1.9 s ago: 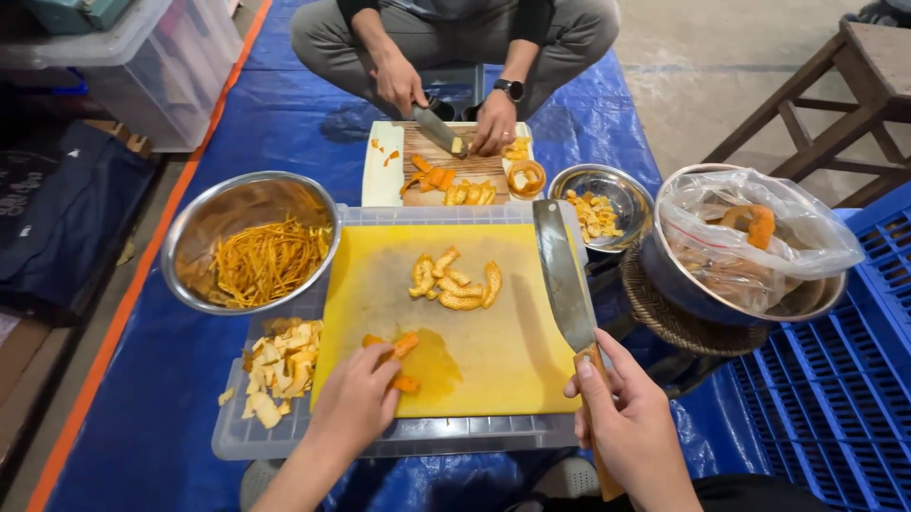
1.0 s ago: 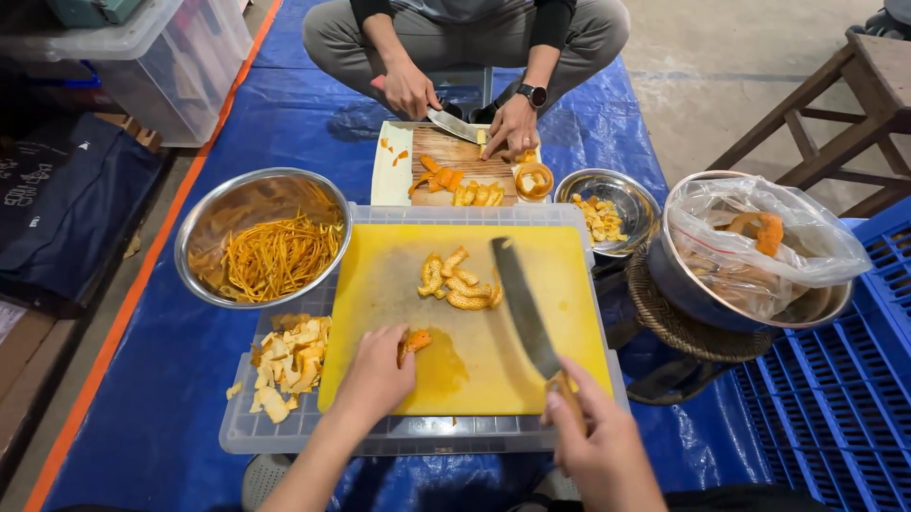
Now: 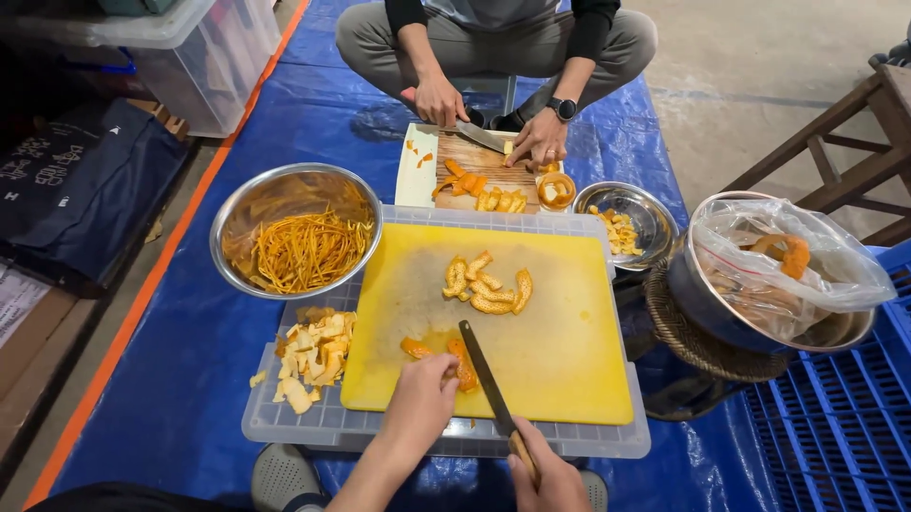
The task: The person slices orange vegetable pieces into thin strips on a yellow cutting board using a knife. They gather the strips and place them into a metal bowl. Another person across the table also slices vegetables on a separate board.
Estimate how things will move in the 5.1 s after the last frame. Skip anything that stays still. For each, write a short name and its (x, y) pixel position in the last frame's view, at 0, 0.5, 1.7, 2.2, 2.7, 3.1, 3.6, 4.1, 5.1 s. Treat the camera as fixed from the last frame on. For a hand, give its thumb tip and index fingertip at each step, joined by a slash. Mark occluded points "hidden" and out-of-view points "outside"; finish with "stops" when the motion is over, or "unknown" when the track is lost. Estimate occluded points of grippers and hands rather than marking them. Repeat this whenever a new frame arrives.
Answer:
kitchen knife with wooden handle: (494, 398) (495, 406) (488, 418) (497, 403) (495, 407) (491, 409) (487, 393) (499, 414) (513, 413)
orange peel piece: (463, 364) (466, 370) (476, 379) (473, 380) (477, 383) stops
left hand: (458, 383)/(462, 366) (468, 397)/(467, 383) (477, 391)/(471, 395) (475, 393)/(466, 396) (479, 395)/(468, 396) (480, 394)/(468, 396) (477, 394)/(472, 395) (478, 396)/(472, 392) (478, 396)/(483, 382)
right hand: (513, 457)/(514, 416) (512, 466)/(516, 424) (500, 495)/(518, 479) (501, 451)/(503, 442) (503, 463)/(510, 440) (504, 471)/(516, 466) (492, 462)/(505, 448) (506, 462)/(500, 442) (519, 469)/(525, 464)

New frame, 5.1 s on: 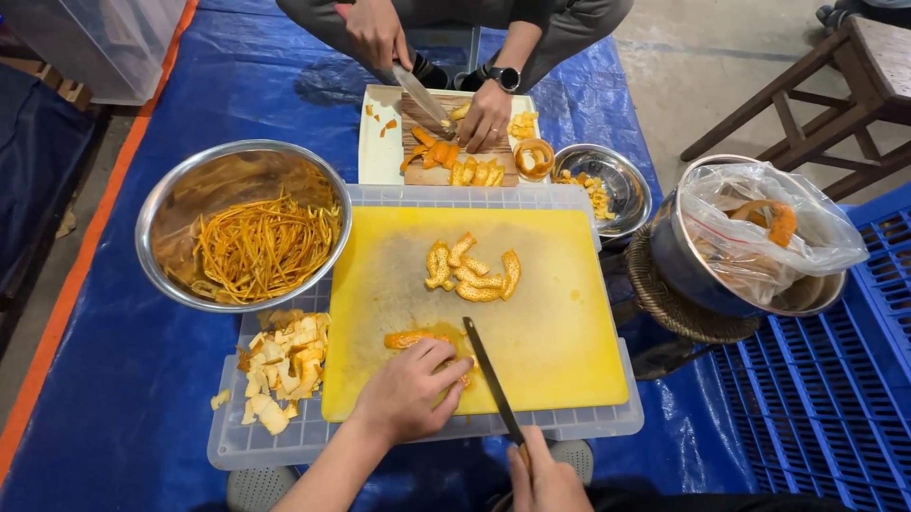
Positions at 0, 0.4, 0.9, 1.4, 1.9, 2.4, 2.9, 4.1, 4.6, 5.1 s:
kitchen knife with wooden handle: (497, 393) (491, 394) (480, 374) (496, 395) (474, 391) (464, 372) (478, 384) (466, 383) (474, 373) (468, 379)
left hand: (462, 383)/(465, 367) (462, 382)/(465, 366) (460, 381)/(464, 367) (461, 380)/(463, 364) (462, 379)/(457, 374) (457, 384)/(453, 374) (456, 384)/(456, 369) (456, 385)/(449, 380) (456, 387)/(456, 371) (458, 385)/(454, 374)
right hand: (508, 449)/(513, 442) (499, 452)/(512, 444) (487, 426)/(499, 423) (508, 459)/(514, 449) (486, 454)/(497, 444) (474, 426)/(485, 421) (483, 434)/(492, 432) (477, 443)/(496, 436) (478, 419)/(484, 429) (480, 436)/(492, 431)

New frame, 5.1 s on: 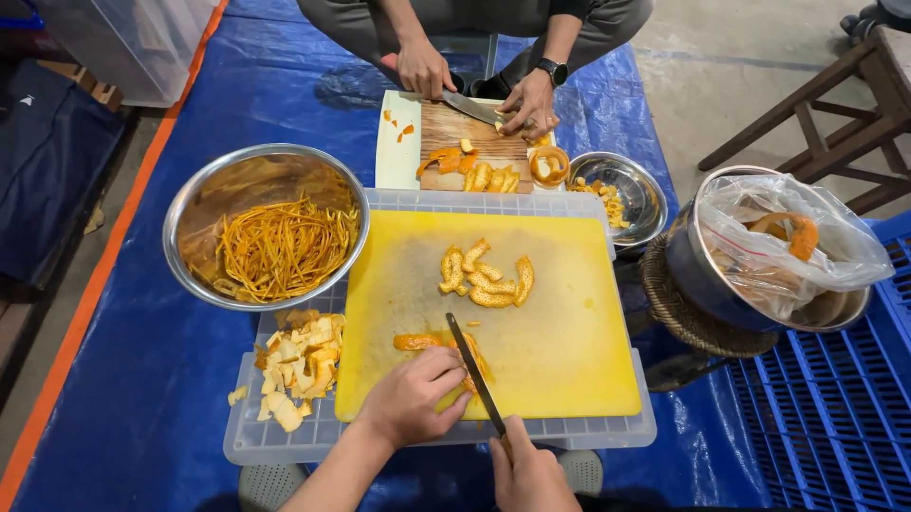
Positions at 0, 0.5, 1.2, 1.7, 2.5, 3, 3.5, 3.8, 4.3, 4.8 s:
right hand: (491, 443)/(502, 438) (491, 455)/(511, 452) (498, 431)/(502, 428) (488, 437)/(504, 443) (482, 435)/(499, 443) (497, 435)/(504, 446) (487, 442)/(504, 447) (487, 443)/(506, 444) (489, 449)/(513, 453) (486, 421)/(492, 433)

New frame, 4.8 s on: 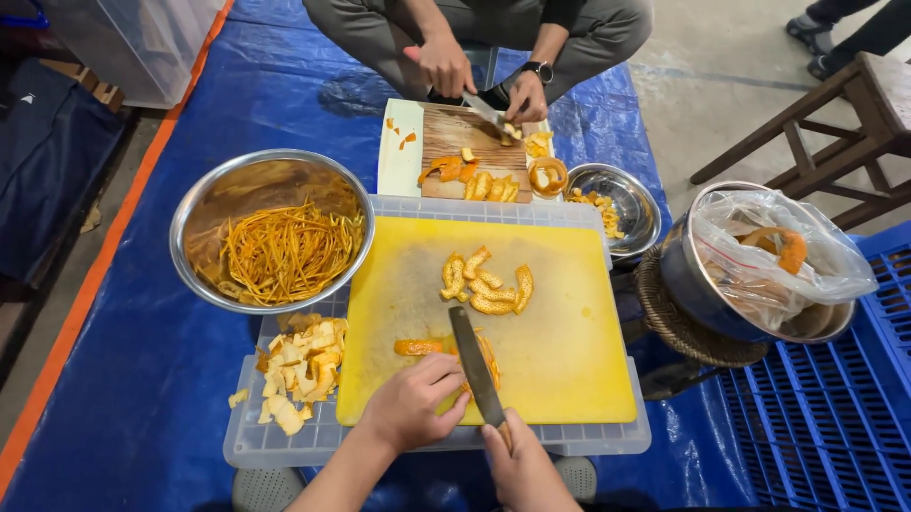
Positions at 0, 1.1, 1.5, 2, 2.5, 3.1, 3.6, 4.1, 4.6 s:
right hand: (484, 428)/(491, 439) (491, 464)/(515, 465) (481, 438)/(499, 449) (477, 431)/(490, 416) (499, 438)/(511, 448) (487, 448)/(507, 455) (491, 461)/(514, 468) stops

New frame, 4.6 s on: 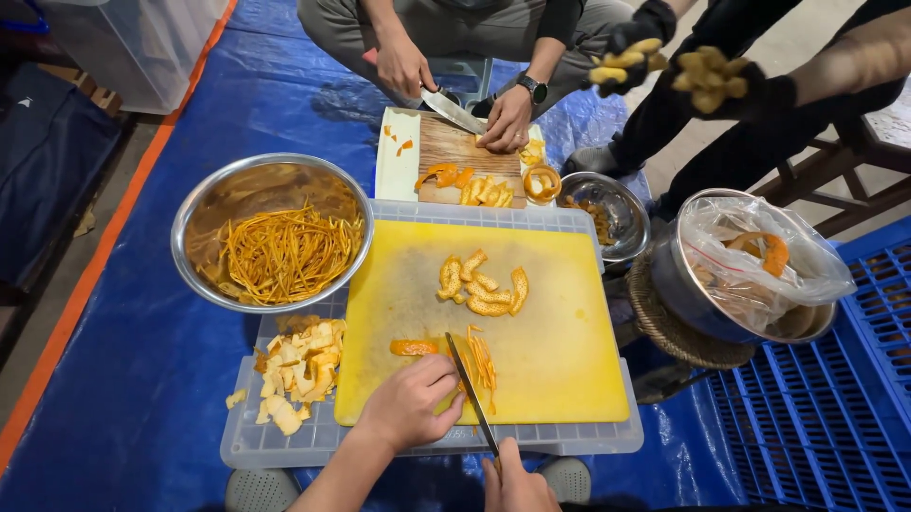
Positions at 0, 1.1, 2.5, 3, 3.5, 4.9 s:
kitchen knife with wooden handle: (474, 400) (463, 382) (471, 393) (471, 394) (472, 394) (463, 382)
right hand: (480, 462)/(505, 469) (473, 434)/(485, 439) (476, 450)/(498, 460) (476, 451)/(498, 463) (477, 451)/(500, 465) (471, 438)/(485, 439)

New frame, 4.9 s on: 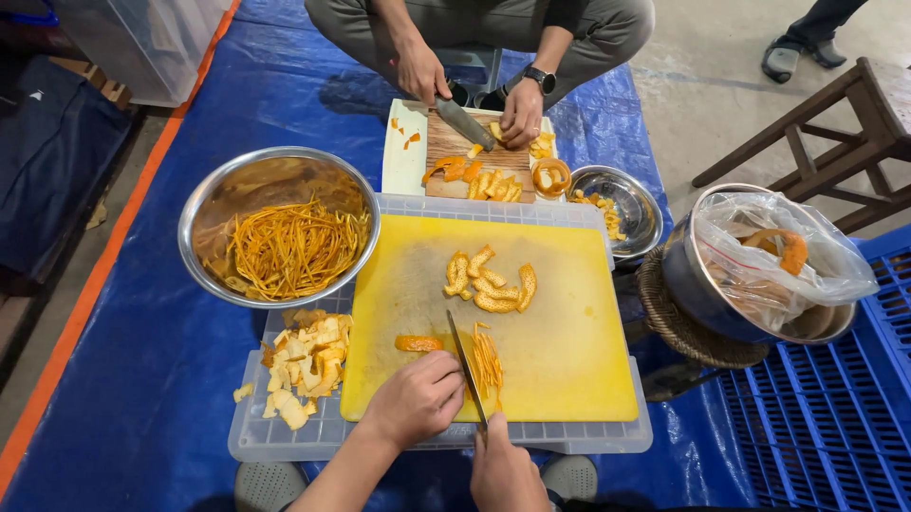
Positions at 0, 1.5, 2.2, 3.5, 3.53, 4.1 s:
kitchen knife with wooden handle: (470, 378) (477, 395) (469, 381) (497, 376) (495, 377) (476, 389)
orange peel piece: (465, 378) (466, 376) (464, 376) (483, 360) stops
left hand: (463, 382)/(458, 388) (463, 380)/(461, 384) (463, 381)/(456, 388) (468, 367)/(470, 359) (463, 365)/(466, 357) (432, 360)/(428, 364)
right hand: (477, 435)/(492, 435) (483, 455)/(505, 462) (481, 437)/(494, 439) (500, 431)/(513, 436) (497, 435)/(510, 440) (479, 443)/(495, 449)

